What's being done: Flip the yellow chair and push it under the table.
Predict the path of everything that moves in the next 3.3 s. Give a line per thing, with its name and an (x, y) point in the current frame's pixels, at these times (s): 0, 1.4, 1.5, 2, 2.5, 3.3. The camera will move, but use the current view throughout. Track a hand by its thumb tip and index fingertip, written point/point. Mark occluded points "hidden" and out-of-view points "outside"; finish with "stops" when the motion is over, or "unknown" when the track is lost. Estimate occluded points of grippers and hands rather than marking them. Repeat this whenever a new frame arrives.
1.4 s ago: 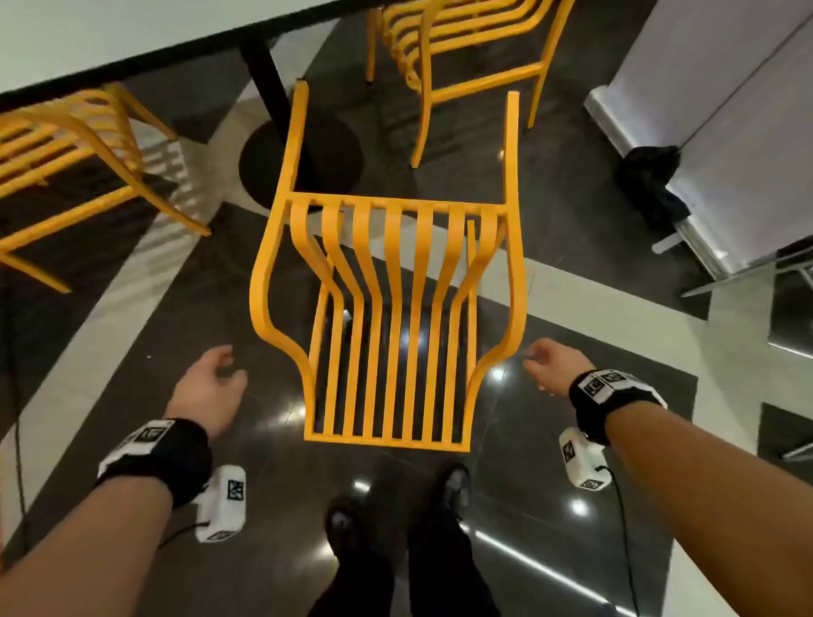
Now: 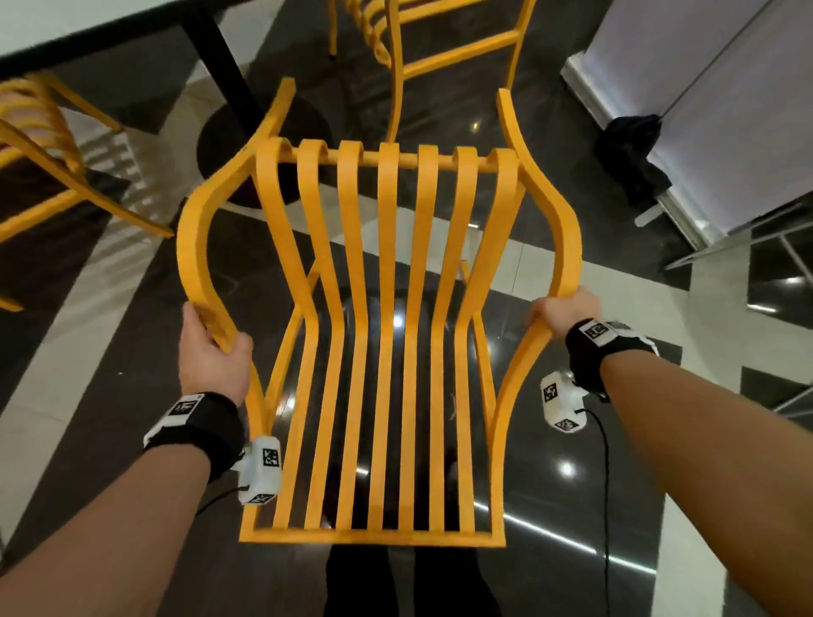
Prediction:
yellow slatted chair: (384, 324) (405, 323) (403, 335) (377, 321) (335, 303) (249, 196)
left hand: (244, 329)/(206, 309) (363, 569)/(410, 463) (366, 573)/(412, 469) (262, 524)/(303, 449) (248, 473)/(289, 409) (120, 311)/(167, 279)
right hand: (528, 315)/(546, 313) (529, 488)/(531, 399) (563, 574)/(546, 457) (582, 426)/(541, 383) (571, 298)/(551, 319) (441, 172)/(444, 186)

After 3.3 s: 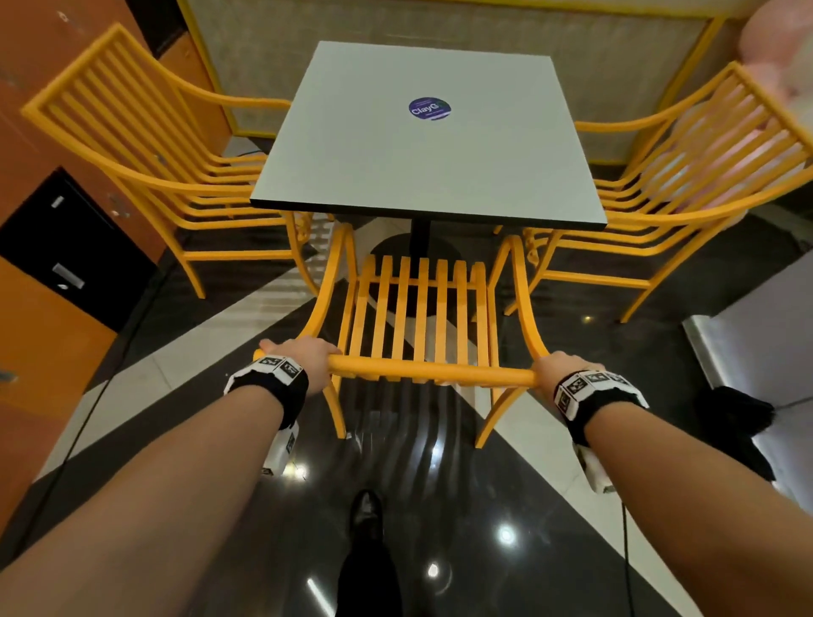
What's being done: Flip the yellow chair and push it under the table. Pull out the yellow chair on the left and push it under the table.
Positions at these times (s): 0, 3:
yellow slatted chair: (413, 333) (267, 184)

